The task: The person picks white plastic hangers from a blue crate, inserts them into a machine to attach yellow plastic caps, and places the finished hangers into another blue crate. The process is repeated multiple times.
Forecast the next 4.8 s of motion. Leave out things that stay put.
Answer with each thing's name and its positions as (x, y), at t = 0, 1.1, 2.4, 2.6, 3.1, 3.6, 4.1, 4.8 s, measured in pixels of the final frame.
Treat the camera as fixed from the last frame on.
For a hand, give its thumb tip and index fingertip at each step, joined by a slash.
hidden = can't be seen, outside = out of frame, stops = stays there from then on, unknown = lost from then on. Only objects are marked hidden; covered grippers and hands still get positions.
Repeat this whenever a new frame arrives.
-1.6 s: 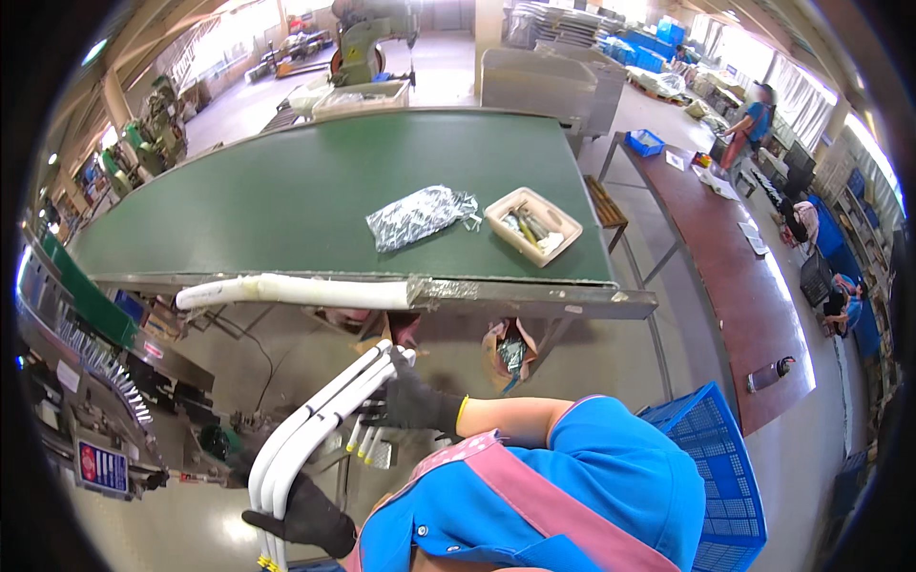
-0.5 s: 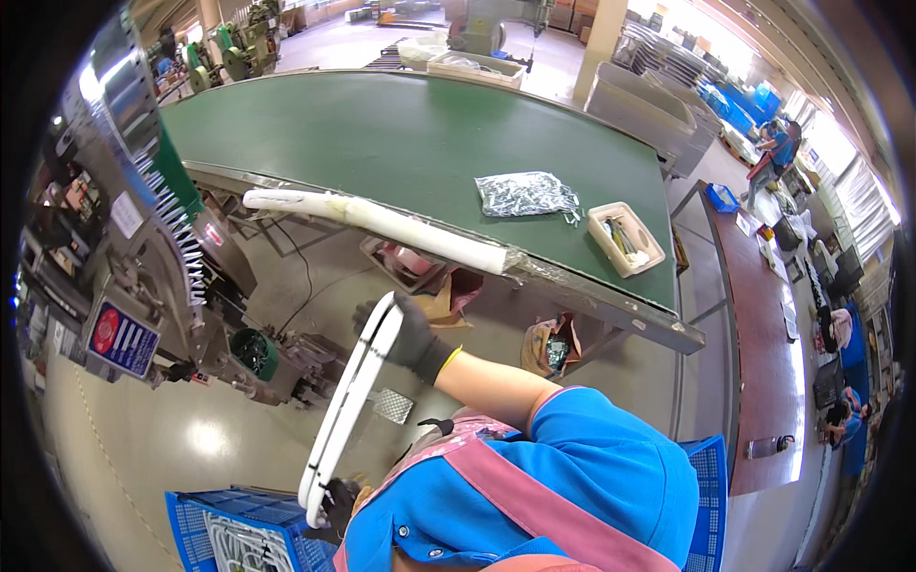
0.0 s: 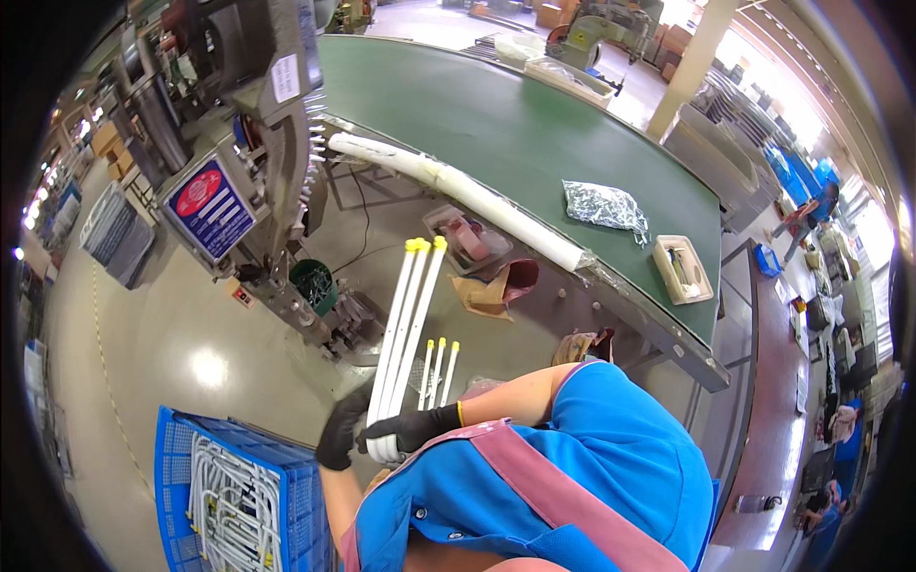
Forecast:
bunch of white U-shaped hangers with yellow caps: (398, 375) (346, 421) (347, 412) (354, 422) (347, 422) (332, 417) stops
left hand: (370, 402)/(381, 389) (373, 479)/(365, 459) (364, 479)/(366, 463) (369, 476)/(370, 461) (367, 473)/(367, 460) (364, 473)/(363, 461) (367, 473)/(366, 459) (356, 481)/(366, 477)
right hand: (372, 431)/(359, 444) (289, 295)/(295, 286) (318, 313)/(308, 299) (336, 296)/(331, 293) (315, 291)/(321, 280) (279, 297)/(282, 283) (274, 292)/(279, 291) (284, 290)/(284, 293)

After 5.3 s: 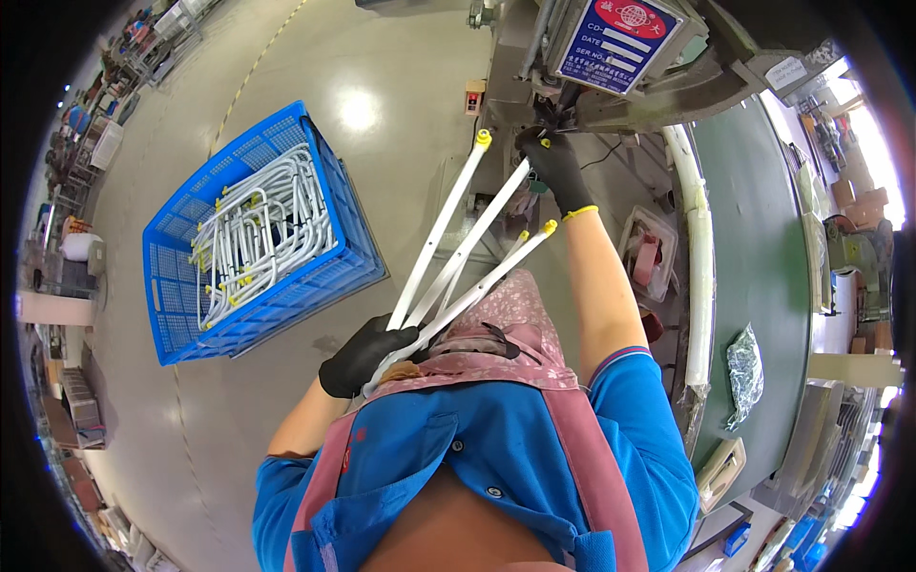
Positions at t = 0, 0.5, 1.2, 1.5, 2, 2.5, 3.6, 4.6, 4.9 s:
bunch of white U-shaped hangers with yellow caps: (449, 272) (445, 264) (441, 261) (436, 254) (457, 242) (491, 269) (485, 278) (459, 274) (454, 273)
left hand: (416, 335)/(424, 330) (414, 327)/(418, 323) (400, 311)/(409, 314) (397, 304)/(402, 309) (402, 335)/(406, 325) (458, 358)/(466, 344) (467, 361)/(476, 352) (422, 360)/(432, 341) (420, 354)/(429, 339)
right hand: (522, 142)/(521, 141) (515, 133)/(517, 141) (519, 141)/(514, 143) (520, 139)/(522, 127) (504, 156)/(504, 137) (547, 164)/(540, 152) (507, 150)/(504, 149) (541, 191)/(542, 188) (540, 182)/(541, 179)

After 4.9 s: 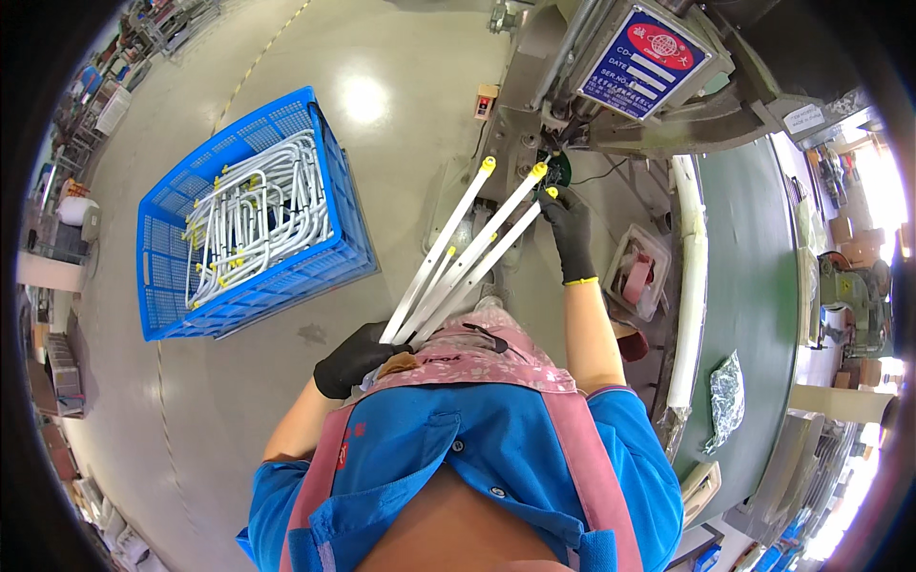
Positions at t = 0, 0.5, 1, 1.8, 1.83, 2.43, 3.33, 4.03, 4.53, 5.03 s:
bunch of white U-shaped hangers with yellow caps: (449, 277) (444, 276) (437, 273) (431, 280) (431, 281) (382, 312) (479, 509) (444, 544) (421, 535) (422, 553)
left hand: (408, 356)/(419, 341) (407, 349)/(412, 338) (410, 340)/(415, 331) (406, 350)/(406, 339) (407, 350)/(407, 338) (388, 333)/(395, 297) outside outside outside outside
right hand: (543, 194)/(544, 191) (549, 172)/(551, 164) (540, 160)/(543, 152) (537, 214)/(530, 214) (538, 221)/(531, 222) (499, 280)/(497, 294) (436, 338)/(418, 330) (420, 426)/(415, 420) (424, 395)/(398, 380) (415, 451)/(414, 441)

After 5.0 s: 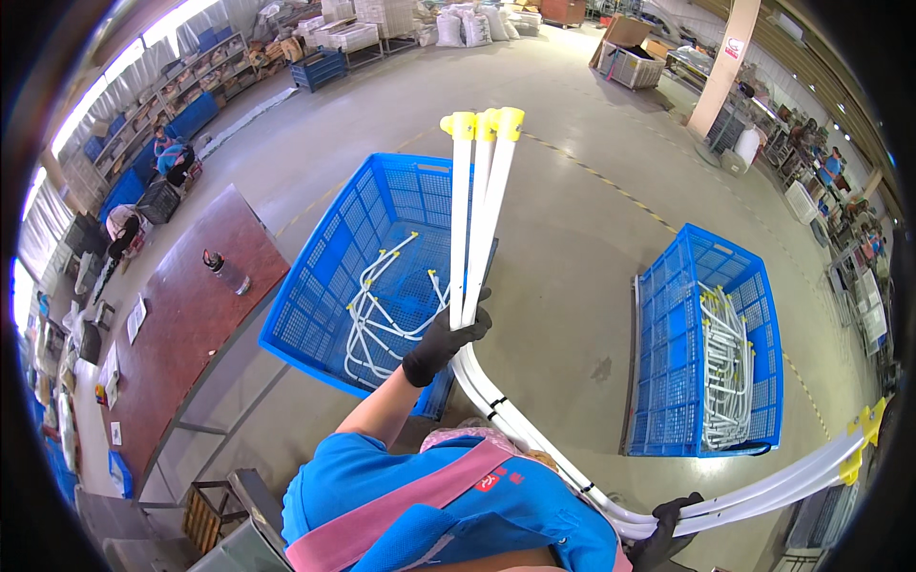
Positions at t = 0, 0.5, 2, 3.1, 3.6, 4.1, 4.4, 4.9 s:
bunch of white U-shaped hangers with yellow caps: (537, 443) (540, 445) (553, 434) (623, 399) (589, 454) (565, 425) (568, 439) (574, 433)
left hand: (484, 334)/(483, 294) (489, 333)/(493, 304) (550, 353)/(579, 299) (618, 428)/(639, 381) (628, 373)/(643, 365) (693, 304)/(709, 313) (617, 287)/(622, 278) (616, 251)/(618, 226)
right hand: (667, 509)/(672, 511) (679, 498)/(690, 488) (643, 448)/(639, 447) (694, 361)/(686, 341) (637, 460)/(646, 422) (618, 482)/(627, 442) (633, 513)/(640, 479) (619, 535)/(644, 502)

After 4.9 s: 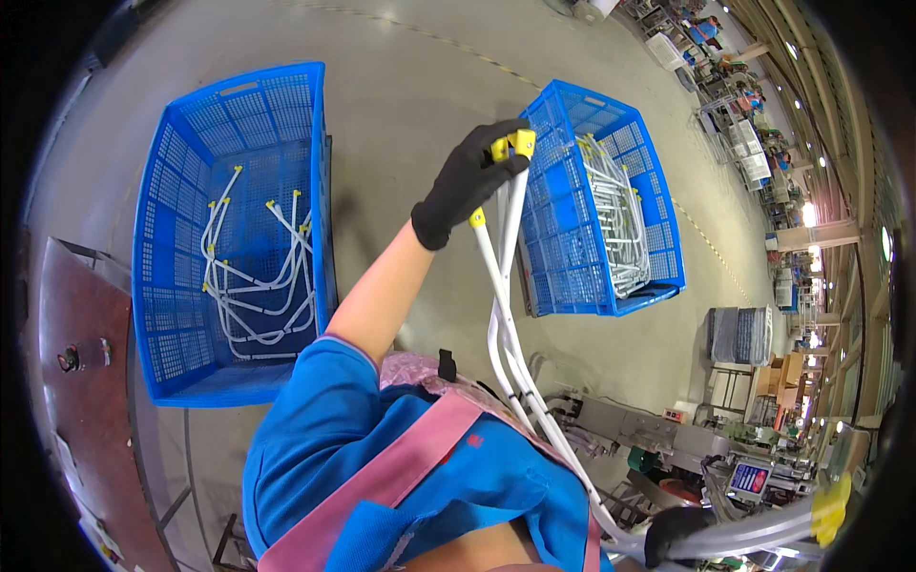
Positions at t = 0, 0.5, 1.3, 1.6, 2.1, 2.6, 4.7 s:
bunch of white U-shaped hangers with yellow caps: (551, 429) (526, 411) (501, 422) (498, 432) (491, 437) (483, 426) (192, 167)
left hand: (524, 162)/(520, 126) (527, 167)/(525, 118) (417, 125)/(466, 107) (395, 124)/(462, 107) (390, 123)/(459, 106) (432, 127)/(444, 115) (137, 138)/(141, 138)
right hand: (624, 499)/(631, 456) (584, 476)/(593, 430) (552, 488)/(567, 432) (545, 494)/(562, 435) (543, 510)/(562, 445) (609, 560)/(641, 490) (243, 214)/(224, 216)

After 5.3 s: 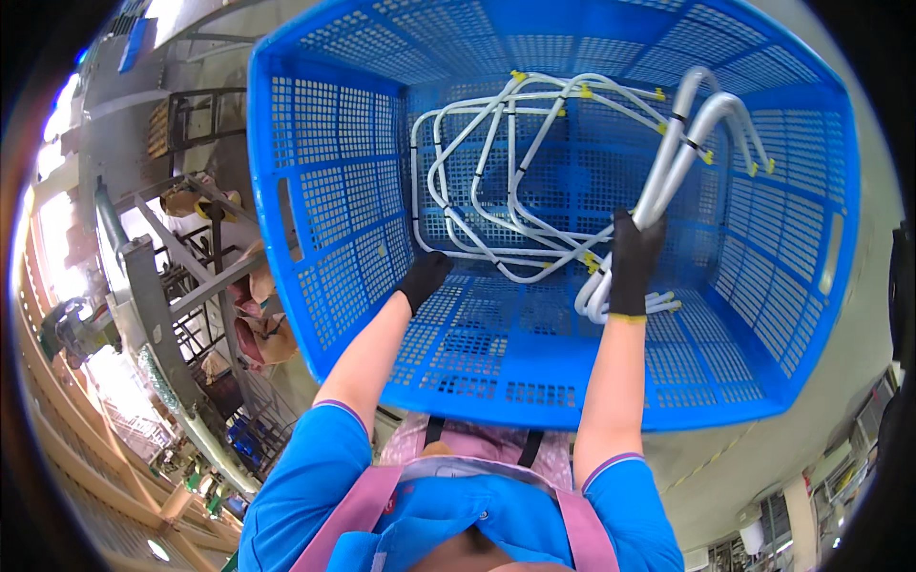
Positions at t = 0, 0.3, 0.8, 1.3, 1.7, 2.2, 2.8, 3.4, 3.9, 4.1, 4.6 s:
bunch of white U-shaped hangers with yellow caps: (651, 200) (571, 160) (592, 183) (592, 183) (592, 183) (592, 183) (592, 183) hidden hidden hidden hidden
white U-shaped hanger with yellow caps: (465, 236) (458, 228) (412, 211) (423, 189) (416, 174) (397, 188) hidden hidden hidden hidden hidden
white U-shaped hanger with yellow caps: (441, 172) (441, 172) (441, 172) (455, 176) (425, 171) (406, 185) hidden hidden hidden hidden hidden
pair of white U-shaped hangers with yellow caps: (501, 164) (501, 164) (500, 154) (568, 174) (575, 191) (554, 219) hidden hidden hidden hidden hidden
white U-shaped hanger with yellow caps: hidden hidden hidden hidden hidden hidden hidden (626, 507) (626, 507) (626, 507) (575, 545)
left hand: (449, 265)/(446, 263) (473, 258)/(470, 240) (453, 246)/(447, 248) (451, 251)/(460, 234) (407, 252)/(408, 239) (425, 350)/(430, 331) (448, 330)/(460, 306) (487, 520)/(501, 513) (561, 525)/(570, 523) (582, 504)/(590, 504) outside
right hand: (618, 209)/(639, 205) (550, 164)/(573, 166) (474, 201)/(470, 184) (557, 244)/(558, 240) (562, 268)/(569, 263) (604, 361)/(618, 347) (470, 525)/(477, 517) (418, 554)/(421, 550) (431, 555)/(431, 549) (438, 557)/(437, 551) (453, 564)/(451, 557)

